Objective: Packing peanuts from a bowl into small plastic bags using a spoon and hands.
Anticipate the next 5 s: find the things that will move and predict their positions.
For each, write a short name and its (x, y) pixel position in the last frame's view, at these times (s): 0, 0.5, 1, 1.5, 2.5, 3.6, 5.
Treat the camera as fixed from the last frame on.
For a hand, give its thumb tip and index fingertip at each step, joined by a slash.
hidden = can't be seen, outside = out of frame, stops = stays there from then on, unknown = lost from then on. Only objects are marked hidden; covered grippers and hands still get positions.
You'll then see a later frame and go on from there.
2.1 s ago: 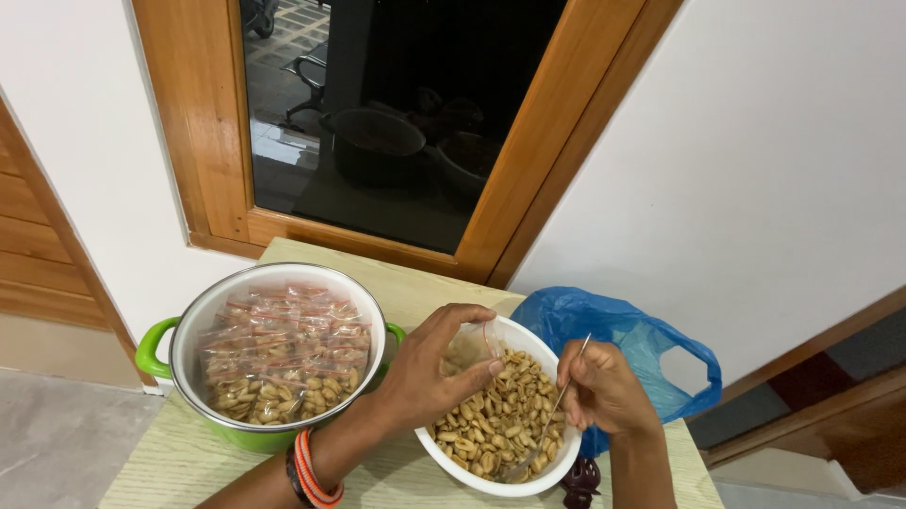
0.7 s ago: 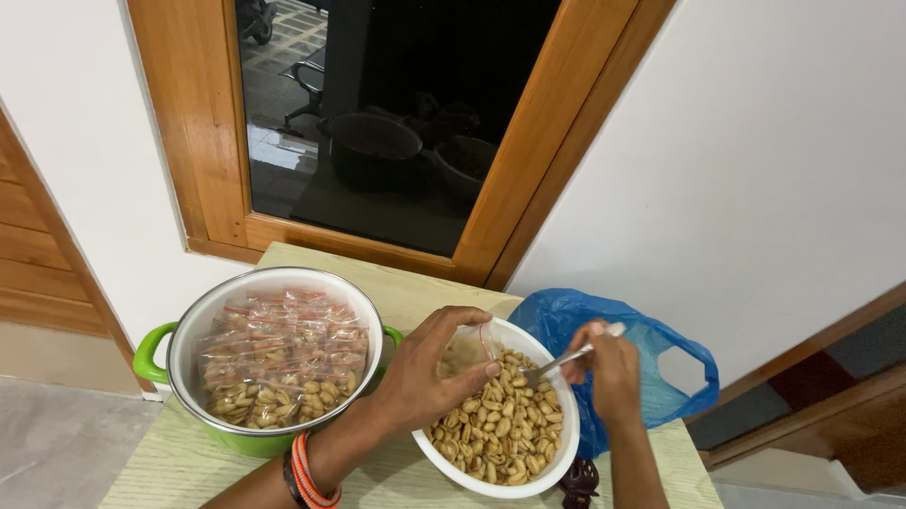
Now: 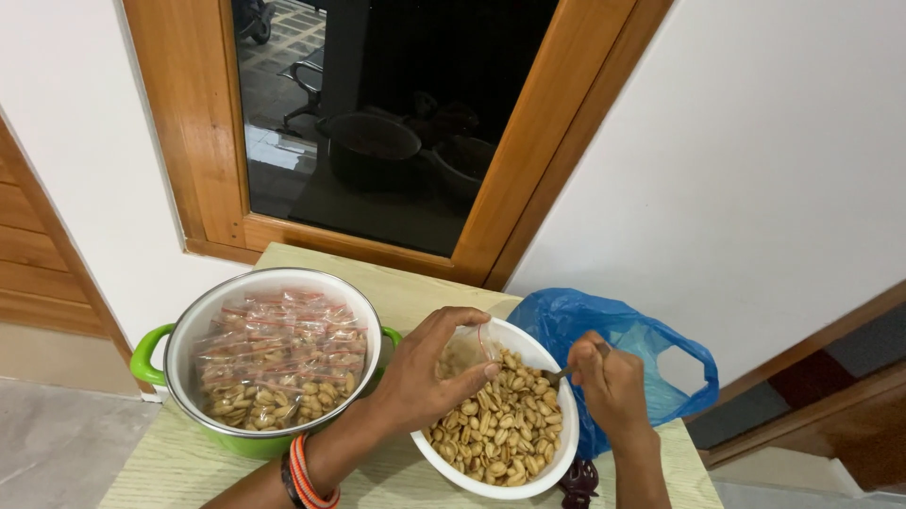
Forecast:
metal spoon: (562, 373) (559, 366) (542, 360) (557, 350) (557, 352) (556, 321) (549, 372)
left hand: (492, 367)/(486, 321) (493, 368)/(486, 320) (496, 371)/(487, 321) (495, 372)/(486, 320) (496, 378)/(486, 320) (494, 378)/(495, 327) (498, 371)/(479, 302)
right hand: (586, 346)/(570, 375) (598, 333)/(569, 364) (582, 323)/(551, 351) (603, 313)/(570, 340) (593, 317)/(564, 343) (597, 271)/(570, 306) (596, 341)/(581, 347)

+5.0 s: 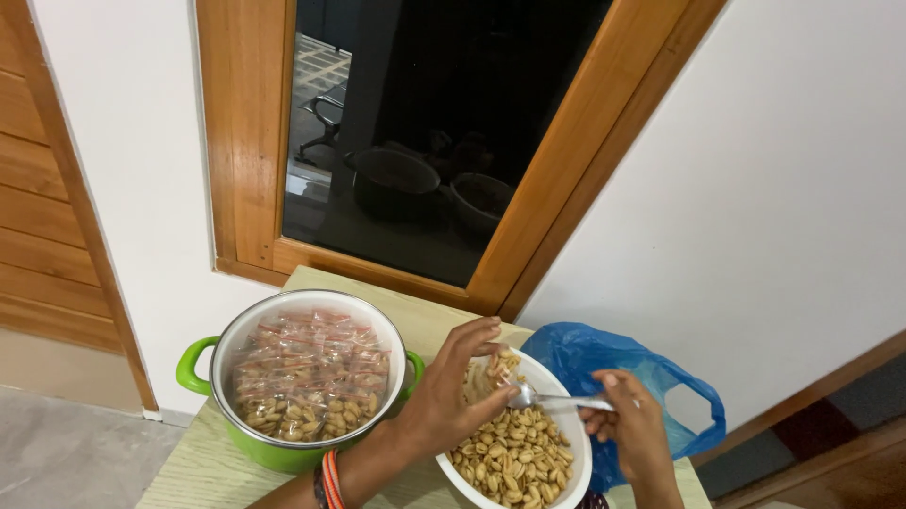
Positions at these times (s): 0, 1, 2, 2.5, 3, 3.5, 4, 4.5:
metal spoon: (559, 402) (600, 416) stops
small clear plastic bag: (490, 375) (499, 378) (501, 372) (502, 373) (515, 377) (499, 382) (496, 389) (495, 391)
left hand: (516, 394)/(501, 328) (512, 398)/(510, 344) (510, 403)/(508, 335) (502, 401)/(505, 328) (514, 409)/(508, 325) (518, 416)/(513, 332) (510, 403)/(511, 334) (515, 407)/(511, 339)
right hand: (606, 373)/(590, 379) (506, 390)/(503, 385) (533, 362)/(524, 362) (523, 374)/(516, 375) (539, 364)/(530, 365) (522, 380)/(517, 380) (500, 387)/(500, 395) (516, 382)/(501, 393)

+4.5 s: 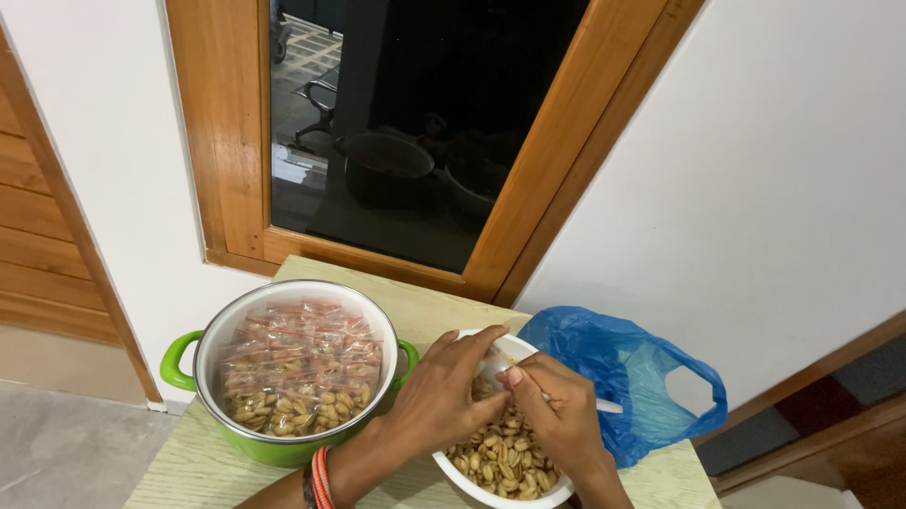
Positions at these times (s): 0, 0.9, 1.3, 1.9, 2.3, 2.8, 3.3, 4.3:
metal spoon: (602, 404) (602, 404) (559, 395) (542, 366) (547, 347) (552, 360) (569, 359) (562, 336)
small clear plastic bag: (491, 380) (483, 375) (483, 378) (473, 365) (479, 368) (480, 372) (486, 375) (494, 374)
left hand: (512, 396)/(508, 326) (512, 394)/(508, 328) (511, 393)/(508, 331) (502, 373)/(487, 316) (503, 383)/(492, 322) (507, 390)/(494, 328) (508, 400)/(501, 330) (509, 396)/(504, 330)
right hand: (513, 371)/(497, 382) (584, 351)/(569, 341) (612, 393)/(619, 379) (595, 344)/(592, 346) (601, 330)/(576, 333) (590, 327)/(569, 345) (630, 322)/(609, 341) (598, 285)/(579, 316)

